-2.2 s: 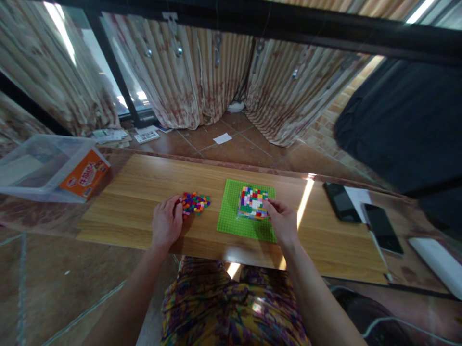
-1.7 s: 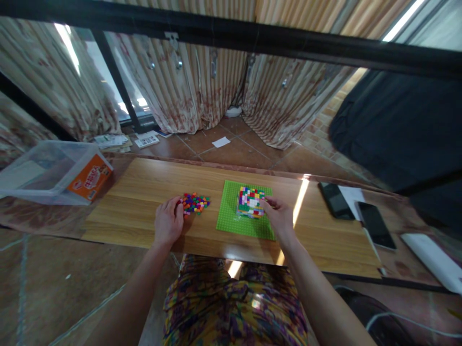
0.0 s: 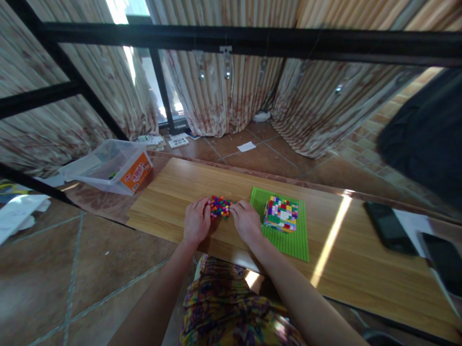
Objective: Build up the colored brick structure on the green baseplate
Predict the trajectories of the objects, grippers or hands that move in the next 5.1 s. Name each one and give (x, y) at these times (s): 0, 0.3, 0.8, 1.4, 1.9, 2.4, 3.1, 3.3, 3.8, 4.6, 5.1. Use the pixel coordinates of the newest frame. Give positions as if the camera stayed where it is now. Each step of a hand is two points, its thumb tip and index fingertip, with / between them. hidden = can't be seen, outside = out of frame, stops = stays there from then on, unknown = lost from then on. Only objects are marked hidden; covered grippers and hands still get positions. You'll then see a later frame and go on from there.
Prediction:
small dark brick: hidden (233, 210) (300, 221) (296, 214) (296, 213) hidden hidden hidden hidden hidden hidden
small purple brick: hidden hidden hidden hidden hidden hidden hidden (233, 212) (230, 215) (274, 231) (293, 218)
right hand: (230, 209)/(228, 212) (236, 211)/(231, 213) (305, 222)/(299, 225) (298, 216)/(298, 217) (296, 215)/(297, 216) (281, 222)/(280, 222) (233, 211)/(231, 212) (235, 212)/(232, 217) (233, 218)/(228, 217) (276, 232)/(272, 229) (294, 221)/(291, 219)

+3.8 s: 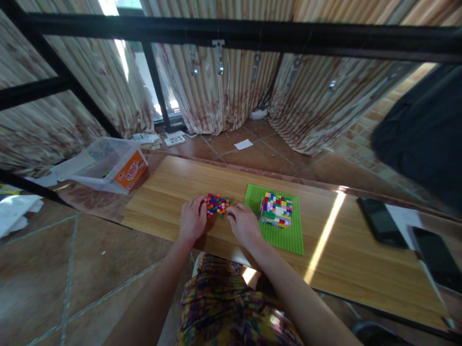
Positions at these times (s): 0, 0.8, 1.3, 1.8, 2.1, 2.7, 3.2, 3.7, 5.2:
small purple brick: (227, 212) (270, 228) (288, 215) (284, 210) (284, 213) (284, 215) hidden hidden hidden
right hand: (230, 215)/(225, 215) (271, 229)/(268, 226) (290, 218)/(286, 216) (285, 215)/(283, 212) (286, 216)/(284, 214) (287, 221)/(280, 216) (297, 218)/(292, 209) (229, 222)/(225, 221) (288, 217)/(285, 213)

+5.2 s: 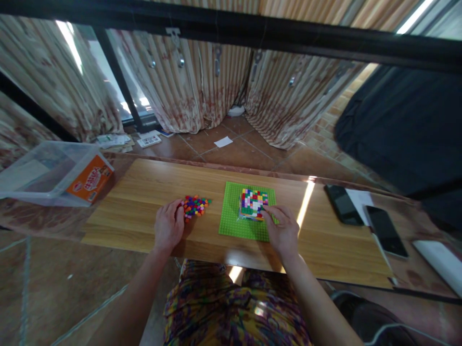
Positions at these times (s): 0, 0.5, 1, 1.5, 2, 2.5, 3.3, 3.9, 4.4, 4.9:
small green brick: (210, 201) (210, 201) (210, 201) (210, 201) (210, 201) (209, 200) (266, 214) (265, 208) stops
right hand: (264, 212)/(261, 208) (269, 208)/(269, 205) (263, 206)/(264, 202) (264, 206)/(265, 202) (232, 221)/(227, 216) (212, 204)/(205, 204) (269, 217)/(267, 216) (266, 212)/(265, 209) (265, 211)/(268, 209) (262, 209)/(265, 208)

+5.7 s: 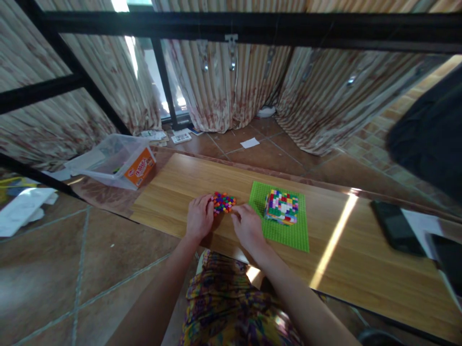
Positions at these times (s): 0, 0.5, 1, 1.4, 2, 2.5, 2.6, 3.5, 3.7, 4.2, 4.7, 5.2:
small pink brick: hidden (228, 211) (300, 219) (297, 212) (294, 208) hidden hidden hidden hidden hidden hidden hidden
small red brick: hidden hidden hidden hidden hidden hidden hidden hidden hidden (265, 220) (299, 216) (293, 216)
right hand: (234, 215)/(228, 212) (233, 213)/(229, 215) (303, 219)/(298, 221) (299, 213)/(296, 213) (296, 210)/(298, 210) (313, 211)/(311, 215) (316, 213)/(314, 217) (225, 213)/(222, 213) (224, 214)/(222, 216) (268, 226)/(262, 224) (300, 216)/(298, 215) (296, 214)/(295, 216)

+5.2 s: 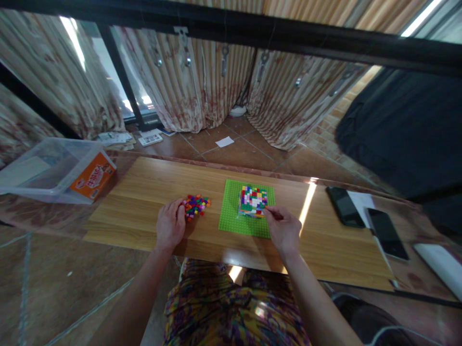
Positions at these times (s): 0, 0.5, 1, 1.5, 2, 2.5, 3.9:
right hand: (266, 209)/(265, 210) (266, 209)/(264, 211) (269, 210)/(270, 207) (266, 202)/(263, 203) (265, 203)/(263, 205) (225, 223)/(221, 222) (269, 215)/(267, 214)

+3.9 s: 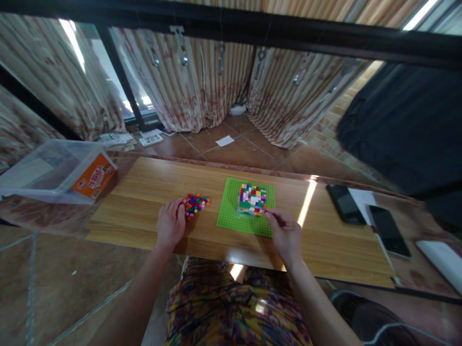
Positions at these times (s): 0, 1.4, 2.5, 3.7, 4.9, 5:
left hand: (183, 205)/(186, 201) (183, 206)/(186, 201) (190, 220)/(191, 219) (261, 206)/(261, 206) (259, 208)/(263, 211) (260, 207)/(264, 210)
right hand: (268, 213)/(266, 212) (265, 212)/(267, 210) (294, 207)/(291, 207) stops

